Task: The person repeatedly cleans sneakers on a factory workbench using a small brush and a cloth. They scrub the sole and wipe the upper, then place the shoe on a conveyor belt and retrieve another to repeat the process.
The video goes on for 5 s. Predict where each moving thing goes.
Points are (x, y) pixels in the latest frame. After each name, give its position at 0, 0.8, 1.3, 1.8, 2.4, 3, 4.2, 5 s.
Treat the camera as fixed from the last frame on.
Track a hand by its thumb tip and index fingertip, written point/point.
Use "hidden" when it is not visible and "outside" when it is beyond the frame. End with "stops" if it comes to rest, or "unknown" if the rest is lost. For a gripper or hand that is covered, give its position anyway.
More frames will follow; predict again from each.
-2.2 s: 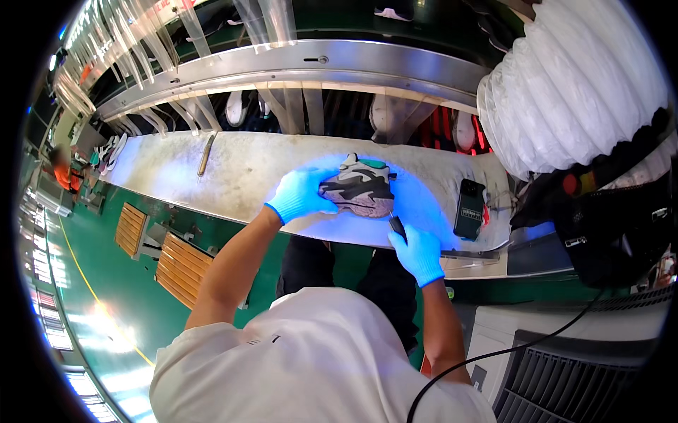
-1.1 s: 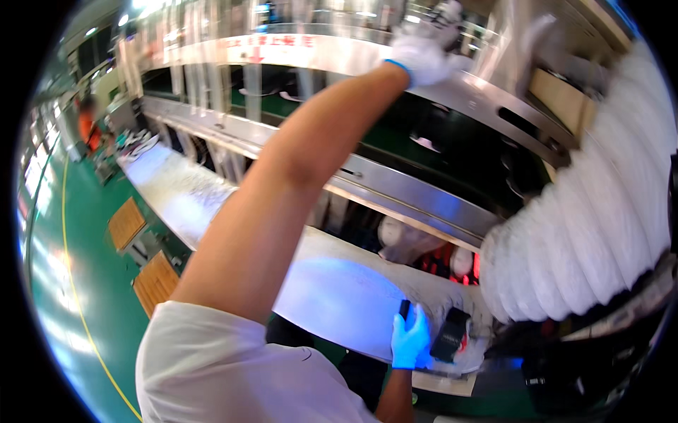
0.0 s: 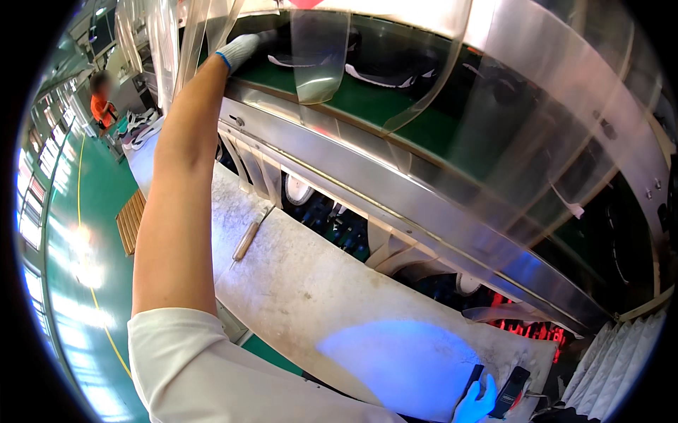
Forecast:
white sneaker upper on a green last: (299, 188) (299, 188) (299, 188) (299, 192) (383, 355) (361, 365) (361, 365) (368, 355)
black sole with pink tread: hidden hidden hidden hidden hidden hidden (497, 336) (417, 378)
left hand: (268, 38)/(264, 47) (246, 154)/(233, 150) (294, 156)/(292, 148) (309, 170)/(307, 164) (356, 363)/(371, 350) (329, 118)/(329, 90) (450, 392)/(469, 391) (382, 388)/(360, 345)
right hand: (478, 380)/(490, 375) (484, 383)/(497, 378) (480, 383)/(494, 379) (477, 378)/(490, 371) (470, 369)/(481, 360) (468, 371)/(480, 361) (449, 397)/(488, 387) (394, 415)/(411, 403)

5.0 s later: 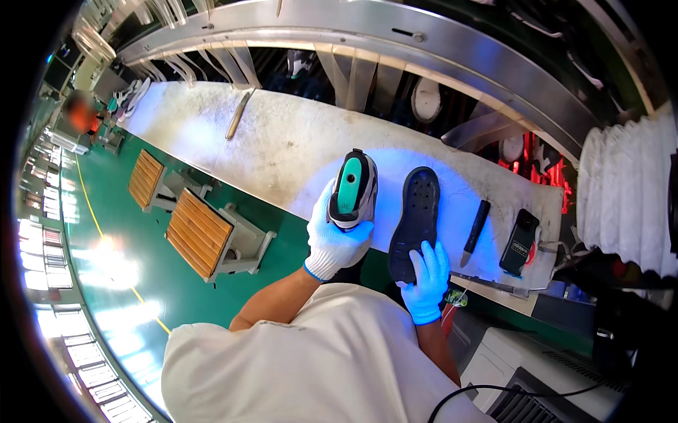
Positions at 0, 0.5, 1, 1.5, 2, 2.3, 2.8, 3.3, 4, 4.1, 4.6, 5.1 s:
white sneaker upper on a green last: (353, 190) (354, 197) (418, 232) (413, 248) (405, 249) (404, 252) (400, 247) (408, 245) (401, 235) (399, 231) (384, 230) (378, 211)
black sole with pink tread: (415, 224) (413, 222) (422, 295) (417, 300) (407, 307) (408, 312) (398, 318) (402, 311) (382, 289) (379, 283) (375, 279) (368, 250)
left hand: (372, 224)/(340, 178) (337, 237)/(351, 230) (419, 249)/(410, 225) (403, 310)/(401, 292) (406, 312)/(379, 305) (404, 317)/(385, 297) (375, 302)/(383, 285) (389, 319)/(395, 277) (372, 297)/(378, 267) (374, 291)/(375, 259) (365, 276)/(359, 245) (361, 263)/(359, 226)
right hand: (401, 274)/(413, 253) (398, 270)/(414, 253) (435, 290)/(451, 261) (419, 300)/(435, 288) (403, 306)/(421, 306) (409, 309)/(424, 310) (370, 308)/(399, 284) (366, 303)/(426, 263) (352, 285)/(396, 255) (345, 280)/(389, 249) (349, 283)/(386, 257) (349, 258)/(389, 217)

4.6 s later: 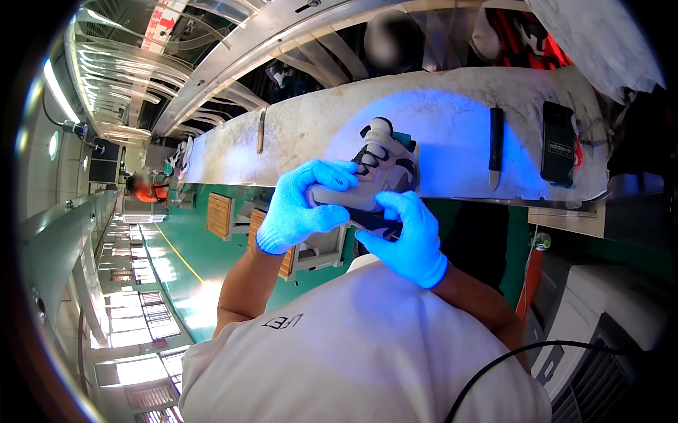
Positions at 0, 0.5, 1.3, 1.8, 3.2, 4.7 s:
white sneaker upper on a green last: (375, 171) (369, 155) (364, 151) (362, 156) (368, 168) (420, 186)
black sole with pink tread: (373, 220) (363, 194) (356, 186) (341, 194) (367, 201) (429, 225)
left hand: (346, 215)/(339, 190) (355, 207)/(341, 174) (337, 194)/(333, 155) (355, 174)/(341, 165) (369, 214)/(339, 184) (424, 242)/(414, 219)
right hand: (361, 234)/(379, 196) (355, 209)/(374, 158) (351, 207)/(365, 148) (341, 207)/(349, 155) (359, 217)/(373, 170) (412, 237)/(441, 168)

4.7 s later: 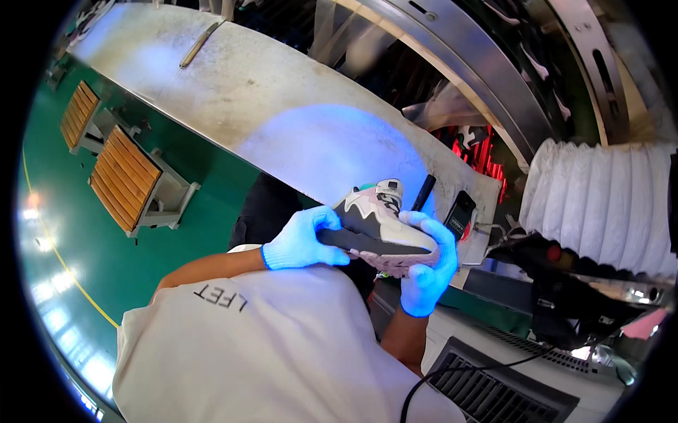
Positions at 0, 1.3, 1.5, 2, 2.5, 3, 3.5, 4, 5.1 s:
white sneaker upper on a green last: (379, 217) (359, 226) (358, 224) (351, 227) (367, 217) (364, 183) (364, 187) (359, 178) (400, 178)
black sole with pink tread: (376, 252) (355, 286) (358, 290) (330, 262) (363, 262) (363, 225) (357, 216) (361, 215) (412, 199)
left hand: (345, 258)/(336, 233) (367, 297)/(386, 272) (360, 313)/(378, 277) (327, 270)/(323, 249) (368, 269)/(374, 246) (364, 232)/(377, 208) (342, 220)/(353, 199) (354, 224)/(368, 196) (385, 215)/(405, 167)
right hand: (399, 268)/(423, 221) (355, 309)/(377, 266) (353, 302)/(375, 269) (330, 296)/(360, 245) (360, 280)/(394, 237) (362, 239)/(384, 210) (362, 237)/(382, 208) (361, 217)/(379, 194) (433, 185)/(418, 161)

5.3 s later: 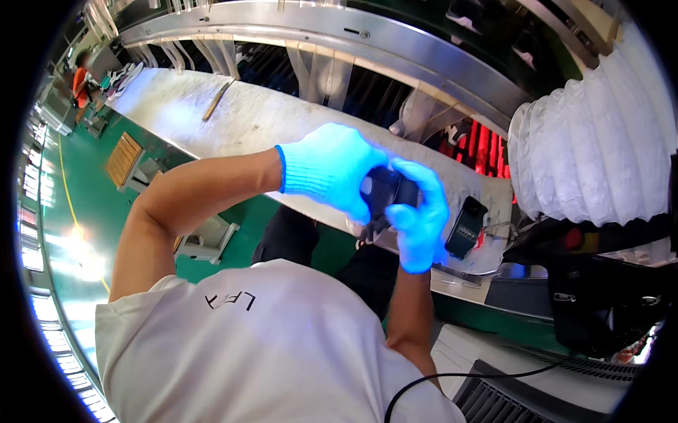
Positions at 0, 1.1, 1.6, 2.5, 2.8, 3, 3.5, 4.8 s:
white sneaker upper on a green last: (379, 186) (379, 152) (331, 251) (327, 247) (325, 248) (325, 249) (326, 248) (337, 225)
black sole with pink tread: (396, 201) (361, 194) (317, 279) (310, 282) (310, 277) (312, 275) (313, 273) (320, 269)
left hand: (362, 216)/(380, 171) (355, 227)/(349, 176) (310, 294)/(310, 250) (303, 290)/(301, 264) (305, 285)/(298, 259) (305, 284)/(297, 258) (307, 286)/(313, 261) (329, 284)/(341, 243)
right hand: (397, 209)/(414, 166) (356, 191)/(381, 171) (318, 293)/(333, 271) (308, 294)/(326, 272) (307, 287)/(325, 270) (308, 285)/(326, 269) (312, 283)/(341, 260) (317, 278)/(363, 215)

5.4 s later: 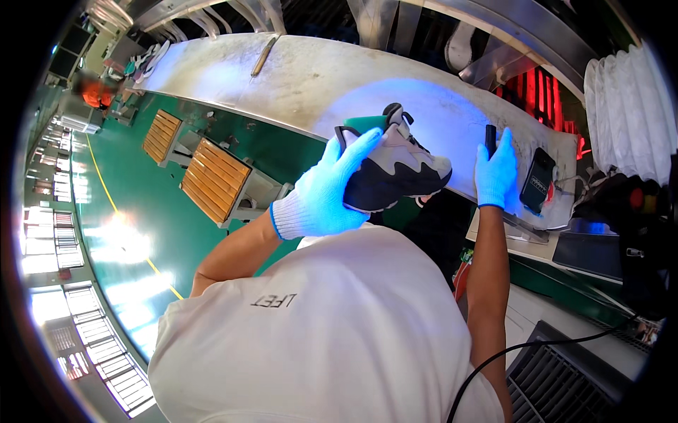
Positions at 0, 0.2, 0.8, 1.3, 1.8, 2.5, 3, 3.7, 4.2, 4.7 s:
white sneaker upper on a green last: (392, 151) (391, 148) (389, 137) (384, 139) (370, 140) (388, 127) (442, 128) (424, 128) stops
black sole with pink tread: (392, 188) (390, 183) (387, 175) (382, 173) (375, 167) (389, 153) (430, 159) (428, 165) (430, 158) (430, 158)
black-handled scraper tool: (489, 143) (476, 142) (433, 132) (438, 141) (425, 137) (487, 159) (491, 138) (482, 129) (483, 140) (474, 145)
left hand: (367, 215)/(374, 131) (360, 208)/(370, 123) (382, 200)/(387, 122) (375, 197)/(373, 125) (368, 172)/(359, 130) (371, 145)/(372, 120) (393, 156)/(411, 111) (417, 177)/(440, 105) (427, 173)/(439, 112) (432, 172)/(440, 110)
right hand: (480, 146)/(506, 133) (468, 138)/(471, 135) (466, 101)/(444, 115) (458, 108)/(441, 119) (429, 97)/(424, 117) (493, 123)/(495, 137) (474, 123)/(471, 126) (502, 96)/(490, 100) (517, 115)/(503, 118) (519, 121)/(498, 125)

